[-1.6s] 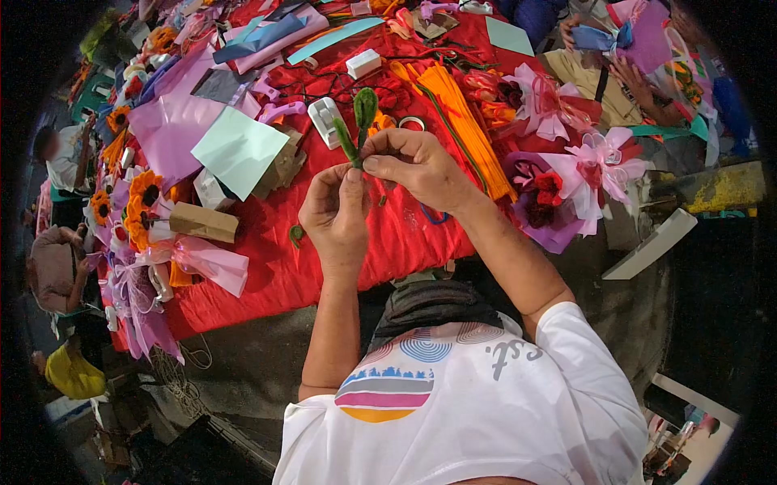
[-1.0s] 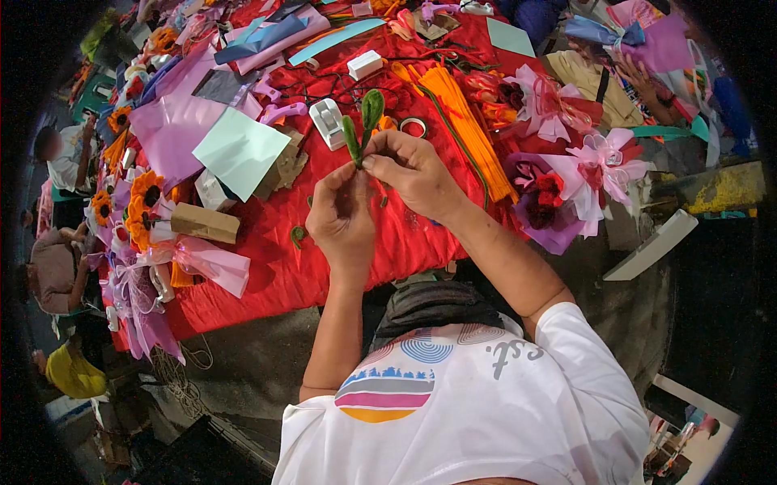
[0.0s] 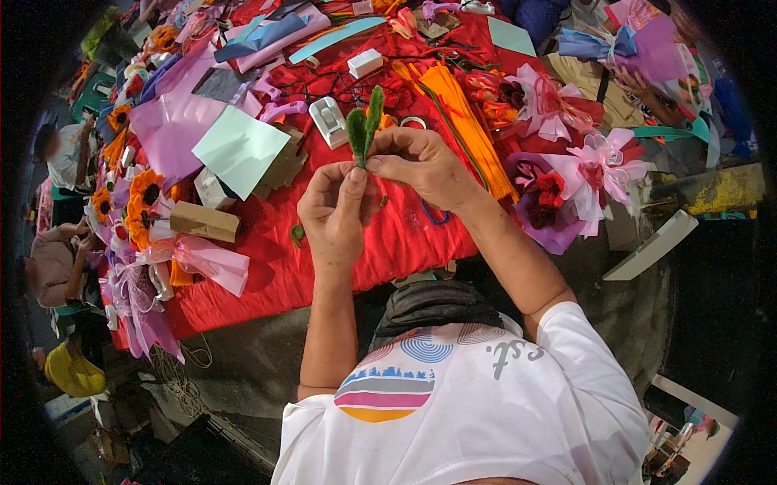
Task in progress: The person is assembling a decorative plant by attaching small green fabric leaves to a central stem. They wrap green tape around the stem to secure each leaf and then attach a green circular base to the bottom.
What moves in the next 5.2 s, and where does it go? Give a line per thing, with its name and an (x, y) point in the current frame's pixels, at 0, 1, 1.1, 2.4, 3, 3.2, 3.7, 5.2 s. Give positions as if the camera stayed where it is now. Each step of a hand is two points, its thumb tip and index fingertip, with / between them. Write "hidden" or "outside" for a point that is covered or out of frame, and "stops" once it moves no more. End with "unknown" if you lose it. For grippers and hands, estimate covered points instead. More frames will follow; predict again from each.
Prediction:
right hand: (374, 164)/(364, 157) (375, 158)/(369, 154) (376, 157)/(369, 154) (379, 167)/(375, 167) (377, 157)/(371, 156) (378, 159)/(370, 156) (379, 145)/(373, 144) (382, 155)/(373, 150)

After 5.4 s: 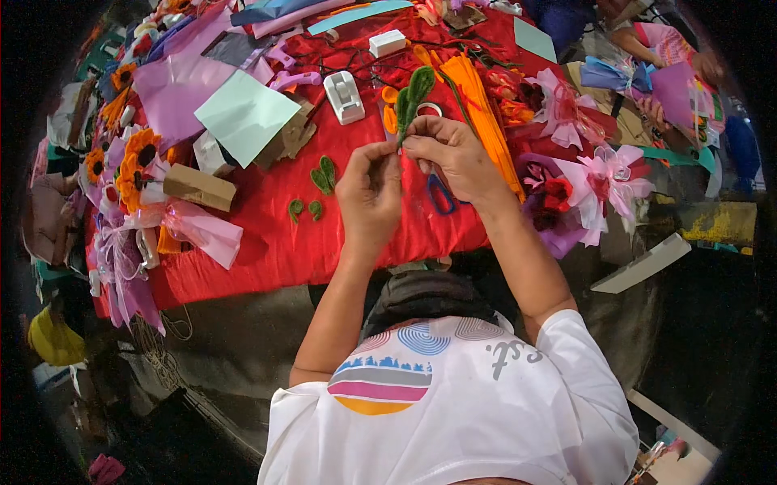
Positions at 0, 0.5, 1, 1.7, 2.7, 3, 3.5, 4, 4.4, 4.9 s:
green leafy stem: (404, 122) (409, 121) (415, 116) (418, 89) (421, 94) (418, 96) (416, 97) (410, 89) stops
left hand: (394, 157)/(392, 146) (396, 160)/(393, 146) (399, 146)/(394, 145) (406, 121)/(405, 118) (405, 131)/(401, 128) (403, 133)/(401, 131) (401, 137)/(405, 136) (400, 131)/(398, 129) stops
right hand: (409, 143)/(403, 143) (410, 142)/(406, 138) (409, 138)/(404, 134) (418, 107)/(412, 101) (421, 109)/(415, 105) (422, 115)/(413, 110) (419, 117)/(408, 111) (411, 114)/(405, 109) (415, 115)/(406, 107) (409, 117)/(404, 119)

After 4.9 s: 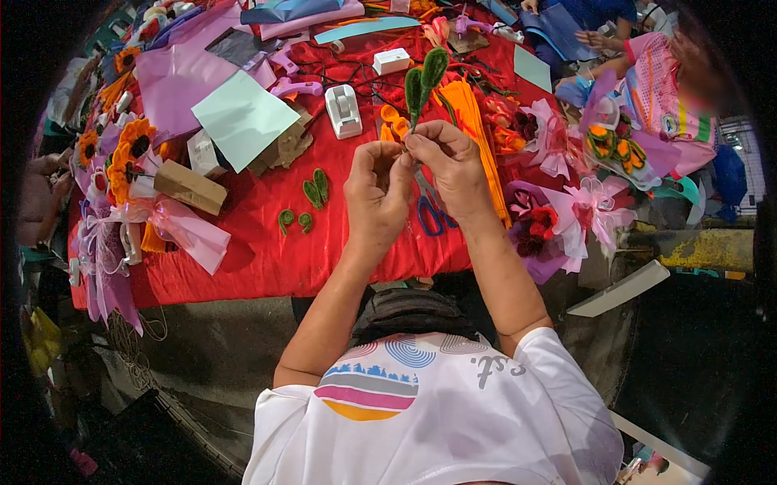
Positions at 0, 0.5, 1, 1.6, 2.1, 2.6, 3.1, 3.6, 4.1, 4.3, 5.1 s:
green leafy stem: (415, 113) (403, 110) (393, 108) (392, 111) (408, 116) (414, 122) (403, 117) (407, 117) (419, 124) (405, 129) (407, 128)
left hand: (403, 154)/(403, 151) (395, 152)/(401, 154) (388, 150)/(402, 152) (389, 151)/(403, 159) (399, 157)/(409, 164) (400, 163)/(407, 168) (395, 157)/(398, 161) (390, 159)/(394, 159) (398, 164)/(398, 168) (386, 164)/(392, 166) (390, 165)/(391, 174)
right hand: (411, 140)/(406, 141) (411, 140)/(404, 133) (405, 143)/(400, 136) (405, 144)/(401, 136) (418, 145)/(411, 139) (418, 142)/(409, 135) (416, 138)/(407, 132) (403, 155)/(404, 152) (411, 165)/(410, 158) (412, 167)/(407, 158) (408, 153)/(404, 158)

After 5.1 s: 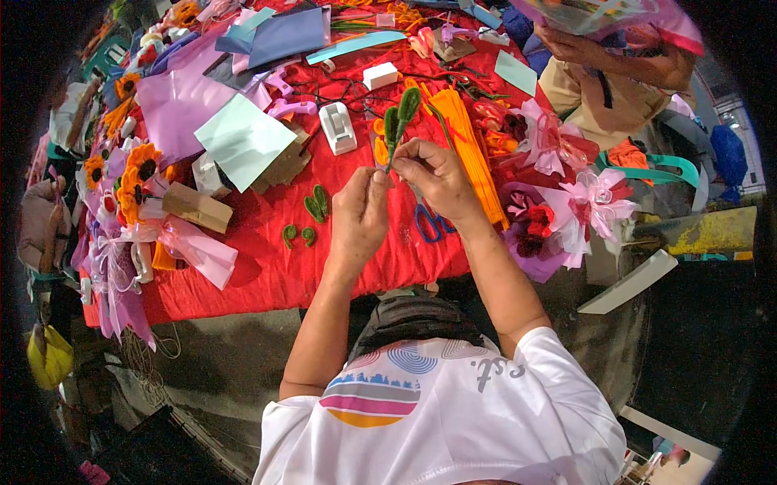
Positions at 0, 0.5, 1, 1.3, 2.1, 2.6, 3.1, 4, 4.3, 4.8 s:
left hand: (382, 176)/(384, 185) (388, 180)/(384, 173) (380, 172)/(380, 174) (384, 174)/(384, 180) (385, 174)/(387, 180) (385, 169)/(396, 179) (387, 172)/(390, 172) (387, 167)/(391, 166) stops
right hand: (397, 164)/(395, 168) (399, 159)/(400, 162) (399, 160)/(402, 157) (401, 159)/(404, 155) (395, 161)/(400, 161) (399, 158)/(397, 167) (404, 157)/(396, 159) (404, 157)/(393, 153) (405, 155)/(397, 154) (401, 156)/(393, 146)

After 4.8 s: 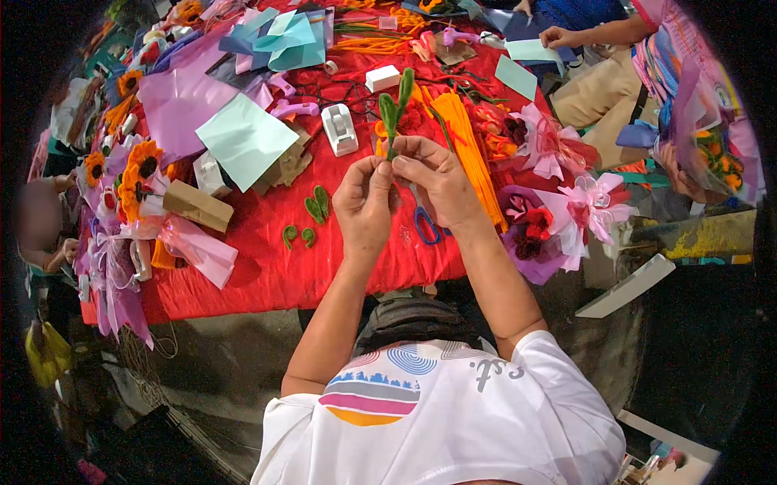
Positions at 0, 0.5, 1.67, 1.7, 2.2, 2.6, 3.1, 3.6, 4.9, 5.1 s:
green leafy stem: (392, 130) (401, 131) (395, 133) (392, 133) (390, 147) (391, 152) (396, 159) (386, 169) (381, 161) (381, 159)
small green fuzzy leaf: (313, 209) (313, 209) (313, 209) (313, 209) (313, 209) (313, 209) (313, 209) (313, 209) (365, 161) (360, 160)
left hand: (388, 165)/(390, 163) (389, 169)/(389, 166) (385, 176)/(385, 175) (384, 177)/(385, 177) (378, 187)/(382, 190) (376, 192)/(374, 192) (380, 199)/(384, 204) (325, 220)/(313, 224) (360, 187)/(357, 184) (359, 185)/(356, 182)
right hand: (401, 158)/(393, 147) (402, 159)/(398, 153) (397, 169)/(390, 161) (397, 170)/(390, 162) (393, 179)/(385, 171) (388, 185)/(385, 182) (390, 188)/(388, 187) (385, 194)/(383, 195) (375, 186)/(372, 184) (373, 187)/(373, 184)

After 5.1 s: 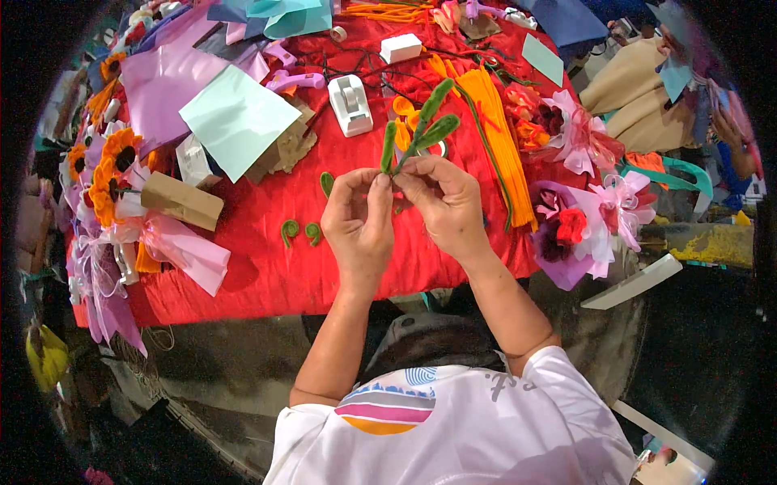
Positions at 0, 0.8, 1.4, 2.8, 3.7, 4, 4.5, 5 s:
green leafy stem: (413, 145) (416, 139) (413, 139) (494, 118) (467, 118) (460, 118) (449, 110) (447, 114)
small green fuzzy leaf: (388, 147) (380, 152) (389, 151) (460, 121) (440, 118) (433, 118) (424, 109) (419, 114)
left hand: (384, 178)/(380, 174) (384, 174)/(389, 172) (386, 171)/(388, 170) (457, 151)/(458, 144) (437, 153)/(433, 156) (440, 158)/(435, 158) (431, 149)/(429, 142) (424, 157)/(421, 152)
right hand: (401, 181)/(401, 176) (405, 181)/(407, 171) (406, 183)/(406, 168) (481, 166)/(482, 148) (460, 172)/(470, 155) (456, 178)/(473, 159) (456, 180)/(466, 153) (466, 174)/(465, 148)

